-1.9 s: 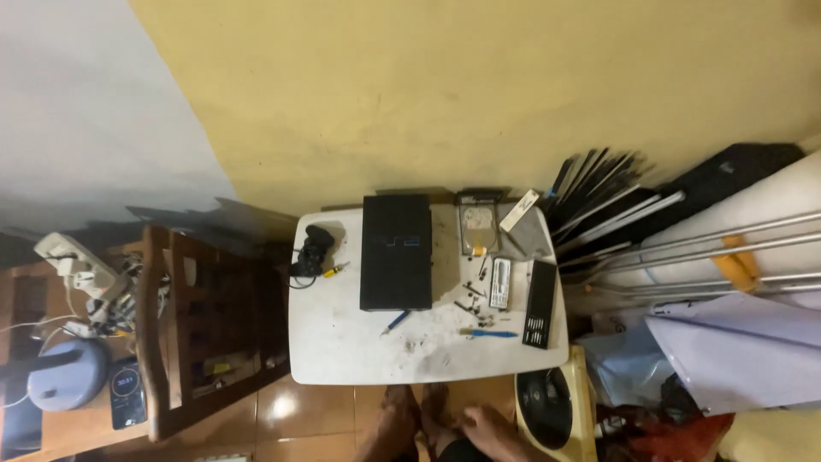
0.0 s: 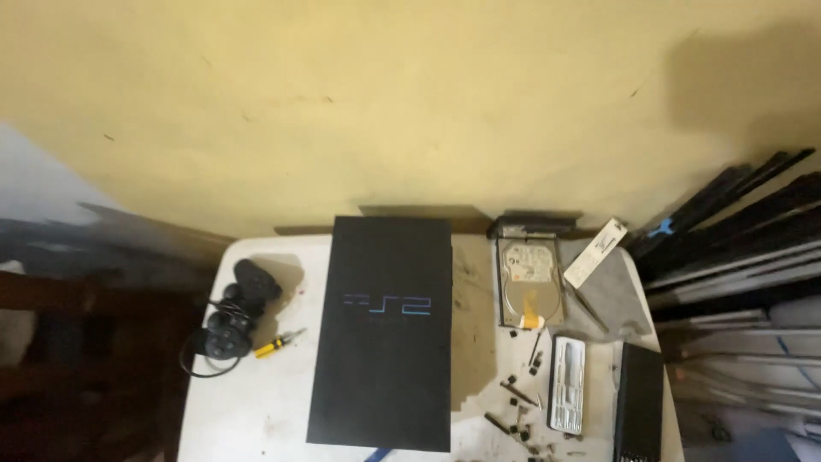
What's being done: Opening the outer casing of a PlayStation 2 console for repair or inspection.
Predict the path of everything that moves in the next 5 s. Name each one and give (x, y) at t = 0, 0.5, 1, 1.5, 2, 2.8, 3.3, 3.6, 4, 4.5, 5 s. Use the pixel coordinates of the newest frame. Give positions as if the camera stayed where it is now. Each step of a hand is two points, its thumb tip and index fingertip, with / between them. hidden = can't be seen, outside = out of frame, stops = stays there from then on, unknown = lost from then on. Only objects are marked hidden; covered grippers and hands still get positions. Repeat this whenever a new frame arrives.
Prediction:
blue-handled screwdriver: (377, 456) (377, 456) (377, 456) (377, 456) (377, 456) (377, 456) (367, 448) (369, 446) (373, 459) (376, 454) outside

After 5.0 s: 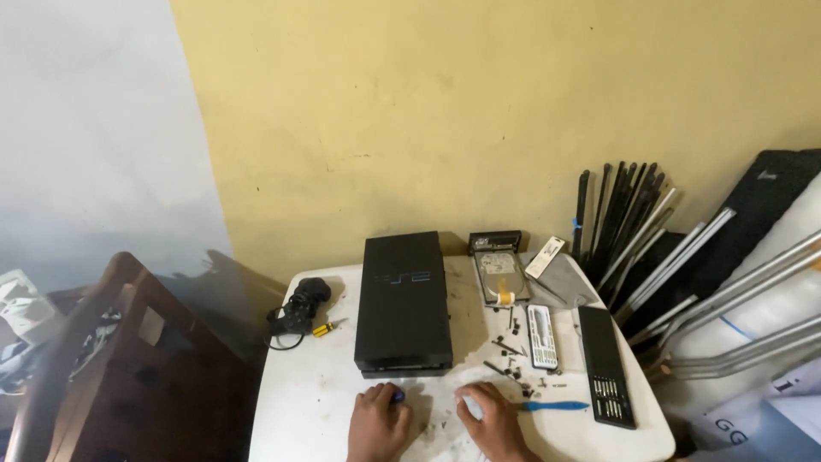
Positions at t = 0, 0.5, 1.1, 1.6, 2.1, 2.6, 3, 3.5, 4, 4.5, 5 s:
black PS2 top cover: (404, 296) (404, 296) (404, 296) (404, 296) (404, 296) (404, 296) (404, 296) (405, 293) (397, 308) (396, 338) (410, 349)
PS2 console base with heatsink and disc drive: (404, 372) (404, 372) (404, 372) (404, 372) (404, 372) (404, 372) (404, 372) (407, 366) (393, 381) (383, 422) (408, 435)
blue-handled screwdriver: (396, 395) (345, 390) (343, 382) (343, 376) (440, 403) (470, 386) (470, 376) (477, 372) stops
left hand: (400, 404)/(399, 397) (361, 376)/(358, 378) (350, 355)/(358, 349) (357, 357)/(358, 352) (436, 414)/(432, 398) (463, 388)/(466, 378) (377, 384)/(380, 397) (359, 332)/(355, 314) (341, 345)/(350, 324) (327, 377)/(341, 357) (357, 401)/(351, 373)
right hand: (457, 398)/(454, 395) (463, 350)/(459, 333) (447, 367)/(449, 337) (447, 367)/(453, 336) (448, 403)/(450, 400) (475, 394)/(471, 374) (486, 382)/(482, 363) (446, 319)/(449, 315) (426, 343)/(438, 330) (421, 396)/(427, 371) (451, 406)/(451, 379)

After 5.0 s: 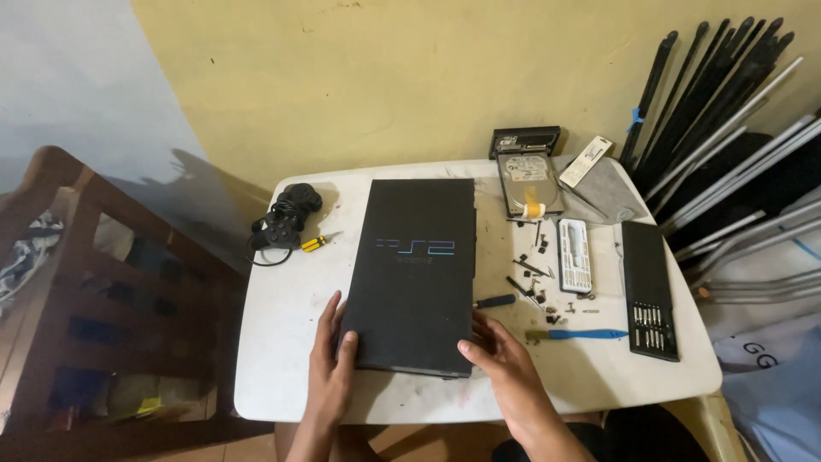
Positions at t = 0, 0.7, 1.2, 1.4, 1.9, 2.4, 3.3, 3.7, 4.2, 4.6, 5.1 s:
black PS2 top cover: (413, 271) (414, 269) (414, 268) (410, 255) (446, 244) (531, 240) (587, 285) (601, 292) (594, 286) (589, 284) (571, 277)
PS2 console base with heatsink and disc drive: (408, 372) (411, 278) stops
left hand: (346, 332)/(341, 299) (395, 376)/(387, 332) (397, 373)/(382, 328) (396, 372)/(379, 327) (432, 377)/(426, 343) (537, 430)/(575, 394) (502, 400)/(526, 375) (380, 296)/(366, 268) (470, 348)/(449, 322) (462, 348)/(447, 327) (459, 378)/(449, 329)
right hand: (462, 343)/(463, 308) (464, 339)/(467, 311) (463, 340)/(465, 309) (465, 335)/(465, 302) (504, 339)/(500, 309) (532, 327)/(504, 318) (495, 315)/(479, 310) (505, 329)/(488, 324) (521, 341)/(503, 336) (531, 343)/(512, 339) (545, 332)/(523, 330)

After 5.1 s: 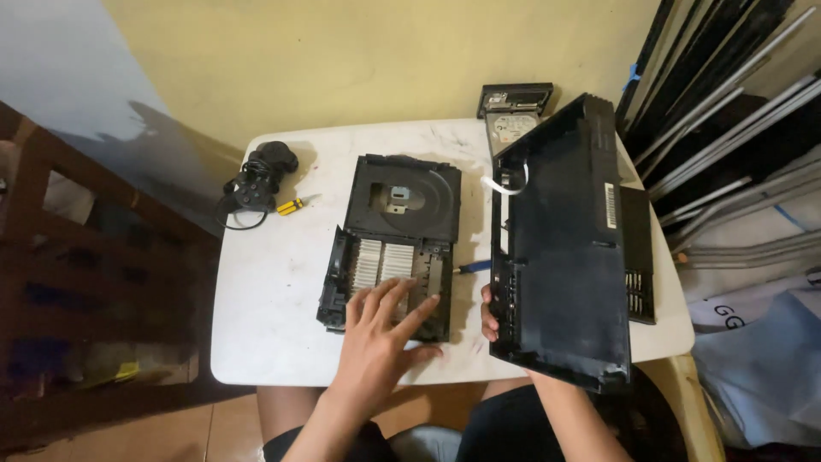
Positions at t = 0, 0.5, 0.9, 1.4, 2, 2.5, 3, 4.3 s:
black PS2 top cover: (561, 244) (548, 230) (559, 238) (559, 240) (561, 239) (527, 224) (526, 234) (533, 281)
PS2 console base with heatsink and disc drive: (395, 246) (390, 230) (382, 220) stops
left hand: (444, 347)/(434, 298) (427, 328)/(427, 279) (406, 321)/(403, 278) (414, 312)/(408, 280) (418, 311)/(405, 282) (530, 371)/(505, 320) (495, 363)/(499, 355) (467, 218)/(467, 204)
right hand: (531, 299)/(510, 296) (547, 307)/(525, 303) (551, 306)/(529, 304) (555, 298)/(533, 298) (562, 286)/(539, 287) (556, 267)/(532, 271) (553, 206)/(523, 214) (609, 255)/(663, 211)

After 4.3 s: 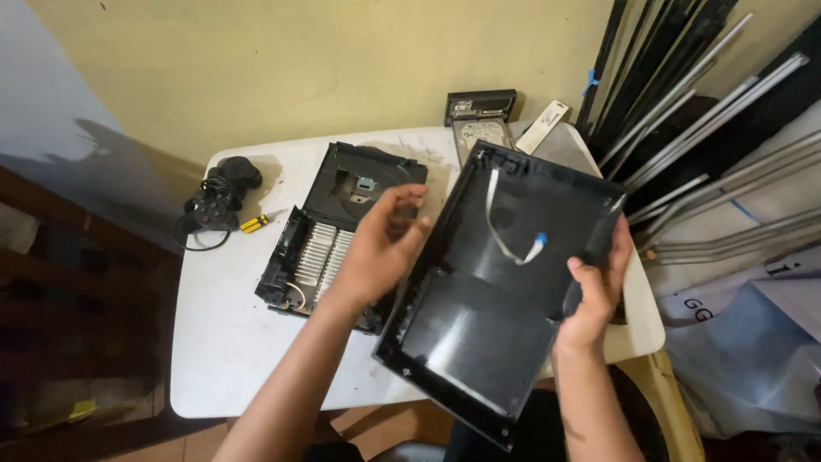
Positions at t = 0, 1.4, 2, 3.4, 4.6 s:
black PS2 top cover: (503, 289) (480, 295) (487, 289) (506, 287) (470, 257)
left hand: (431, 229)/(431, 214) (428, 281)/(423, 258) (424, 279)/(418, 257) (439, 315)/(420, 262) (408, 288)/(394, 274)
right hand: (574, 258)/(623, 212) (540, 226)/(550, 222) (559, 249)/(568, 248) (560, 251)/(544, 247) (502, 197)/(502, 201)

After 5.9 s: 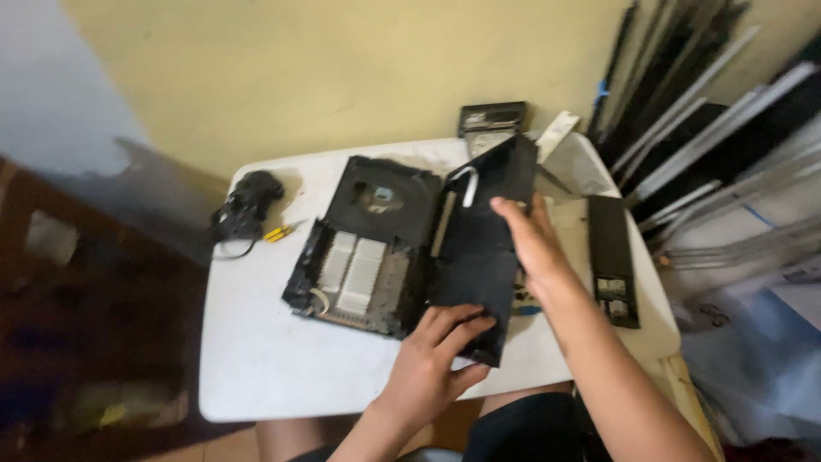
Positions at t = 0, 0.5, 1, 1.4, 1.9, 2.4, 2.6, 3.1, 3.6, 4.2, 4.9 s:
black PS2 top cover: (481, 250) (478, 242) (465, 235) (462, 226) (416, 226) (375, 229) (375, 228) (376, 232) (381, 226) (369, 229) (377, 230)
left hand: (491, 360)/(492, 323) (495, 358)/(498, 326) (484, 349)/(486, 316) (471, 344)/(473, 306) (411, 308)/(388, 280) (321, 278)/(279, 262) (318, 276)/(295, 251) (297, 271)/(290, 260) (308, 272)/(299, 263) (293, 280)/(283, 269) (298, 281)/(288, 266)
right hand: (500, 200)/(507, 191) (517, 206)/(498, 191) (497, 216)/(473, 233) (473, 219)/(452, 238) (451, 232)/(444, 235) (436, 243)/(448, 213) (432, 242)/(445, 213) (431, 239)/(444, 211) (441, 230)/(445, 212) (427, 230)/(433, 215) (436, 238)/(440, 220)

